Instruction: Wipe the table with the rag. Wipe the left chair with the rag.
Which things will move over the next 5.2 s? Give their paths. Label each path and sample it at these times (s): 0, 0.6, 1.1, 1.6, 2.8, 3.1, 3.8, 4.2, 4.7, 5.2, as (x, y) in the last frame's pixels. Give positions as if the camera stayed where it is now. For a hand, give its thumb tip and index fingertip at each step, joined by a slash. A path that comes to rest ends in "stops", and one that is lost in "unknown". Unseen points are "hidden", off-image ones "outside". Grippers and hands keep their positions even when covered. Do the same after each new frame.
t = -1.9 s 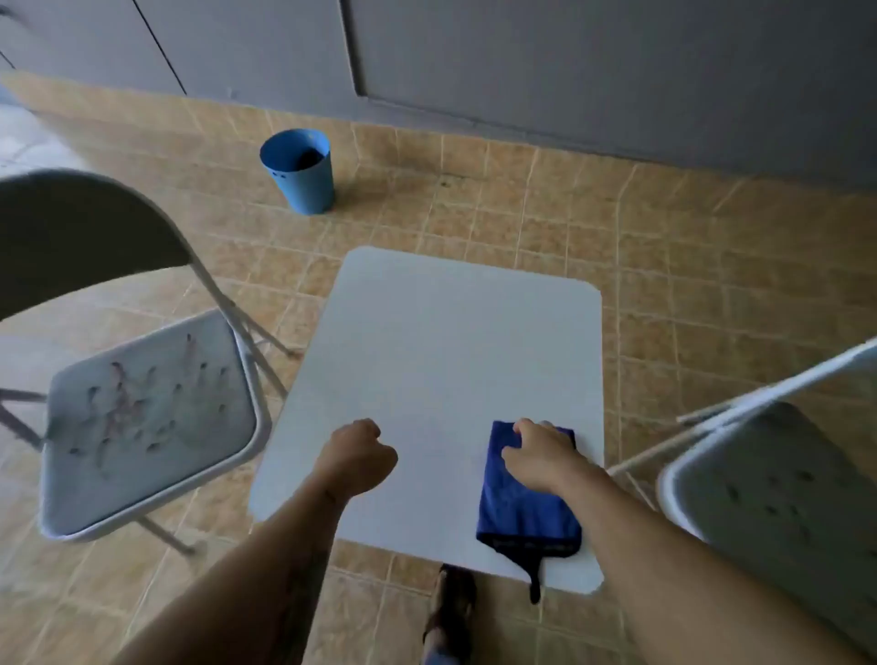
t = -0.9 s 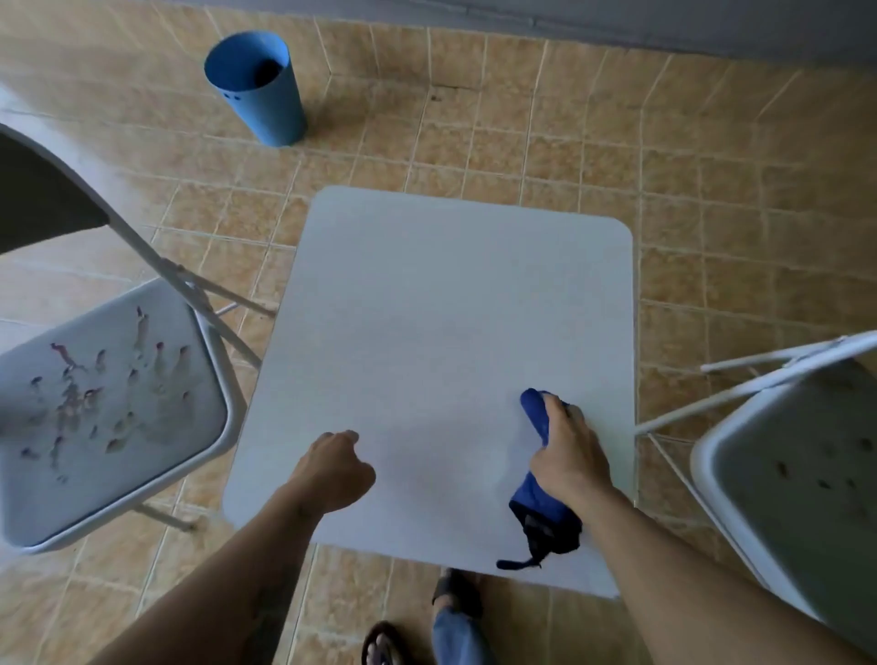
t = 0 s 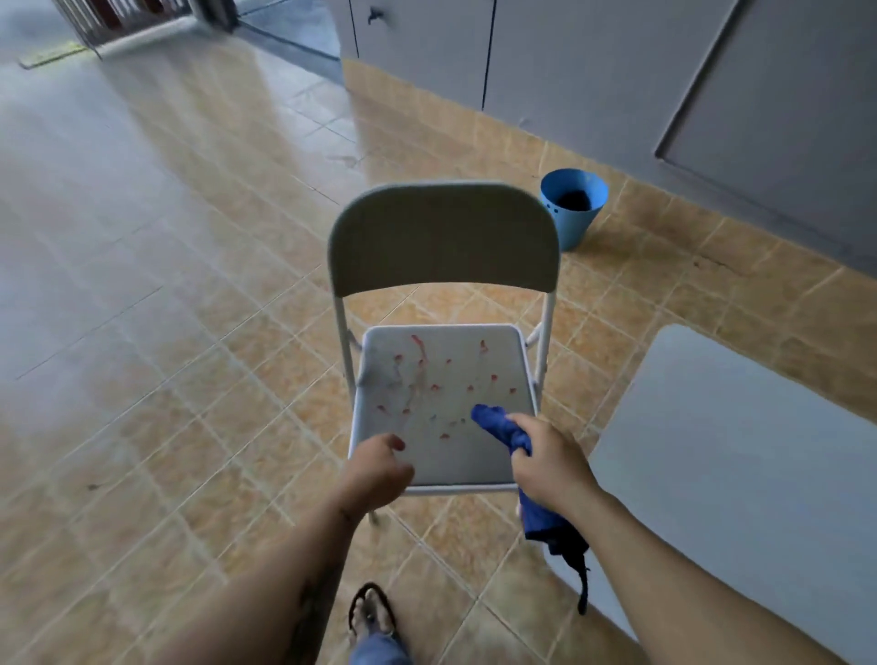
blue rag with black trim: (537, 494) (411, 436) (459, 426) (434, 428) (460, 428) (410, 438) (462, 382) (401, 372) (440, 371) (494, 363)
left hand: (404, 466)/(404, 446) (368, 454)/(357, 423) (384, 465)/(357, 410) (385, 464)/(356, 408) (364, 465)/(356, 413) (367, 438)/(354, 408) (394, 417)/(362, 395) (392, 416)/(361, 395) (391, 415)/(361, 395) (402, 397)/(382, 372)
right hand: (519, 450)/(500, 422) (407, 462)/(402, 425) (458, 452)/(455, 422) (425, 453)/(421, 426) (459, 441)/(449, 422) (416, 455)/(399, 436) (454, 401)/(453, 383) (407, 389)/(392, 366) (435, 382)/(430, 369) (493, 368)/(494, 346)

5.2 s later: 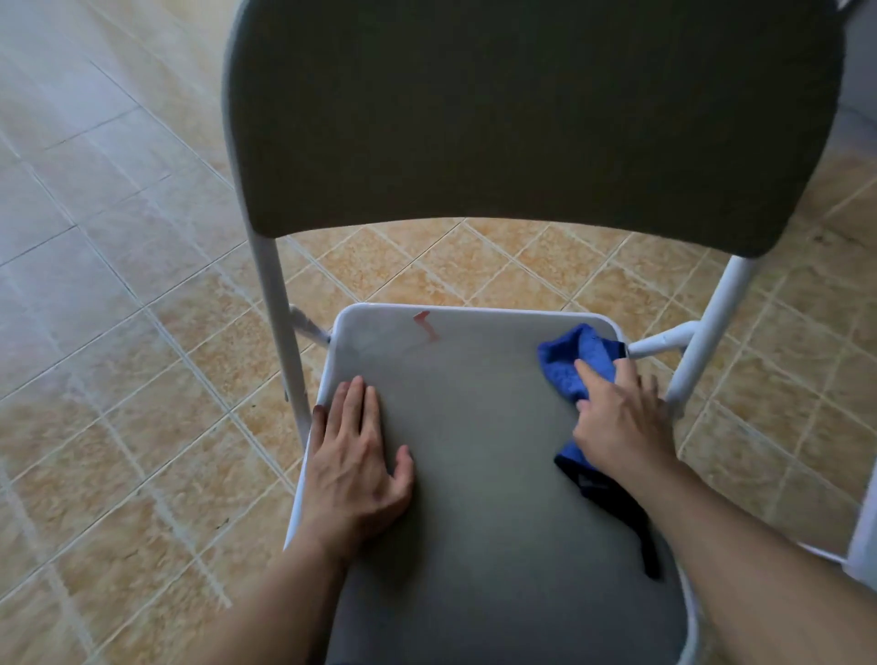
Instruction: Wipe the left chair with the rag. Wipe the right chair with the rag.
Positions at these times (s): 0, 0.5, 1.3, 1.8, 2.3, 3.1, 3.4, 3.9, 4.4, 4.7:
blue rag with black trim: (586, 391) (390, 342) (443, 351) (597, 401) (356, 410) (506, 469) (598, 514) outside hidden hidden
left hand: (403, 451)/(367, 392) (403, 450)/(370, 391) (401, 447)/(365, 388) (404, 439)/(368, 378) (346, 496)/(314, 441) (351, 497)/(314, 431) (352, 495)/(316, 435) (392, 535)/(379, 517) unknown
right hand: (582, 398)/(583, 354) (377, 362)/(371, 332) (434, 372)/(421, 337) (599, 431)/(586, 387) (355, 442)/(337, 394) (515, 502)/(492, 449) (590, 557)/(578, 492) outside unknown

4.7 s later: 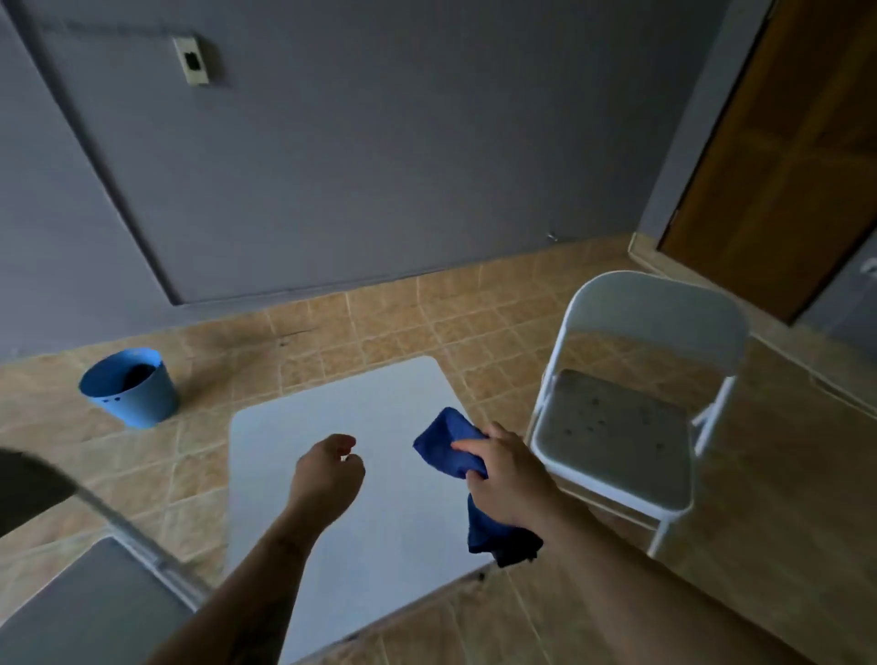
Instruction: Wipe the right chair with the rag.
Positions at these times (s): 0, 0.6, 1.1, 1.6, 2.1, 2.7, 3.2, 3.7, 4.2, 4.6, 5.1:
blue rag with black trim: (473, 477) (648, 415) (636, 408) (594, 433) (676, 436) (624, 424) (593, 447) (617, 430) (650, 401) (580, 394) (585, 388)
left hand: (349, 459)/(353, 436) (563, 381)/(561, 370) (586, 399)/(574, 388) (565, 429)/(552, 420) (565, 437)/(551, 422) (565, 434)/(554, 419) (557, 431)/(553, 420) (568, 423)/(556, 406) stops
right hand: (473, 464)/(452, 439) (650, 408)/(633, 390) (639, 407)/(625, 397) (595, 450)/(588, 430) (678, 461)/(672, 432) (636, 445)/(621, 422) (611, 465)/(590, 450) (625, 453)/(607, 426) (650, 412)/(640, 392) (586, 407)/(570, 391) (586, 400)/(576, 388)

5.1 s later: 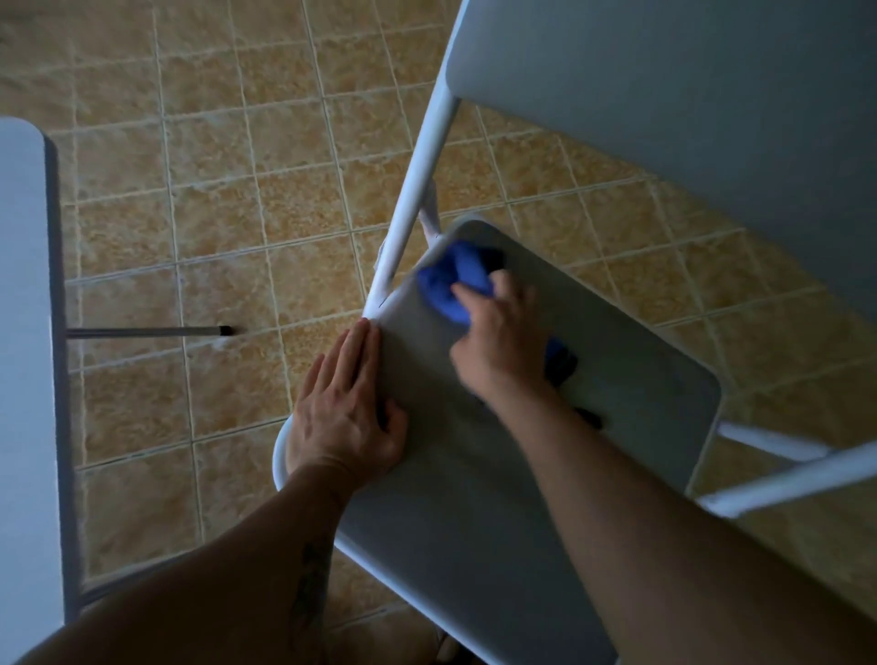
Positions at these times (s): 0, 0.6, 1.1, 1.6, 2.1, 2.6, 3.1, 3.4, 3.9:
blue rag with black trim: (480, 299) (678, 396) (590, 383) (466, 424) (592, 528) (616, 560) (548, 551) (586, 573) (471, 587)
left hand: (392, 406)/(369, 333) (399, 406)/(374, 334) (400, 405)/(379, 331) (398, 404)/(374, 334) (396, 411)/(380, 343) (391, 442)/(394, 374) (378, 446)/(381, 389) (337, 490)/(353, 425) (336, 551)/(359, 488)
right hand: (467, 335)/(458, 290) (659, 410)/(667, 370) (592, 419)/(587, 366) (457, 467)/(450, 408) (570, 560)/(584, 499) (608, 584)/(629, 531) (546, 584)/(544, 522) (579, 599)/(581, 536) (467, 596)/(473, 524)

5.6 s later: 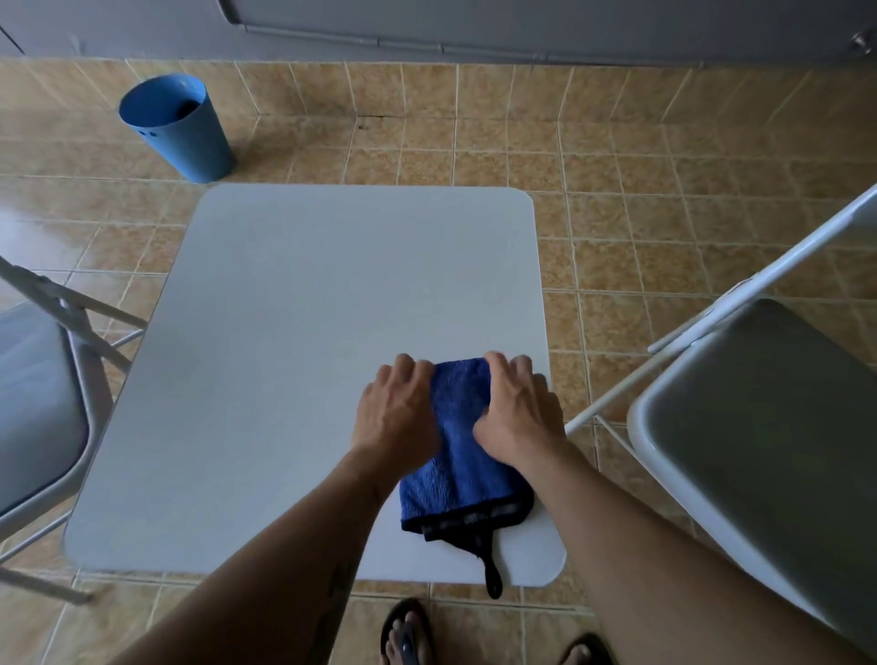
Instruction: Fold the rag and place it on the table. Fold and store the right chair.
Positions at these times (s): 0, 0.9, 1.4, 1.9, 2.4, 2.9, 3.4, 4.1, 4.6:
white folding chair with grey padding: hidden (820, 405) (820, 405) (820, 405) (820, 405) (820, 389) (841, 361) outside outside
left hand: (417, 410)/(428, 374) outside unknown
right hand: (490, 416)/(489, 366) outside unknown

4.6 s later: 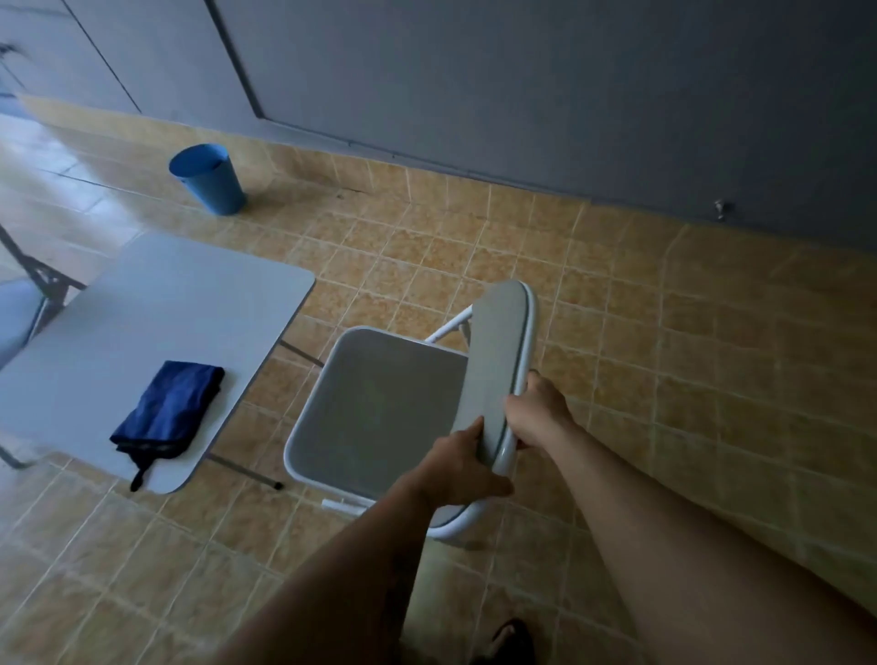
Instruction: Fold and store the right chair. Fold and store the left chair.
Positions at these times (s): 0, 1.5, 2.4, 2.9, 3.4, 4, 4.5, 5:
white folding chair with grey padding: (418, 411) (275, 357) (136, 417) hidden hidden hidden hidden hidden
left hand: (511, 485)/(486, 416) (286, 410)/(290, 380) outside outside outside outside outside outside
right hand: (510, 395)/(510, 383) (306, 336)/(327, 330) outside/(13, 289) outside outside outside outside outside

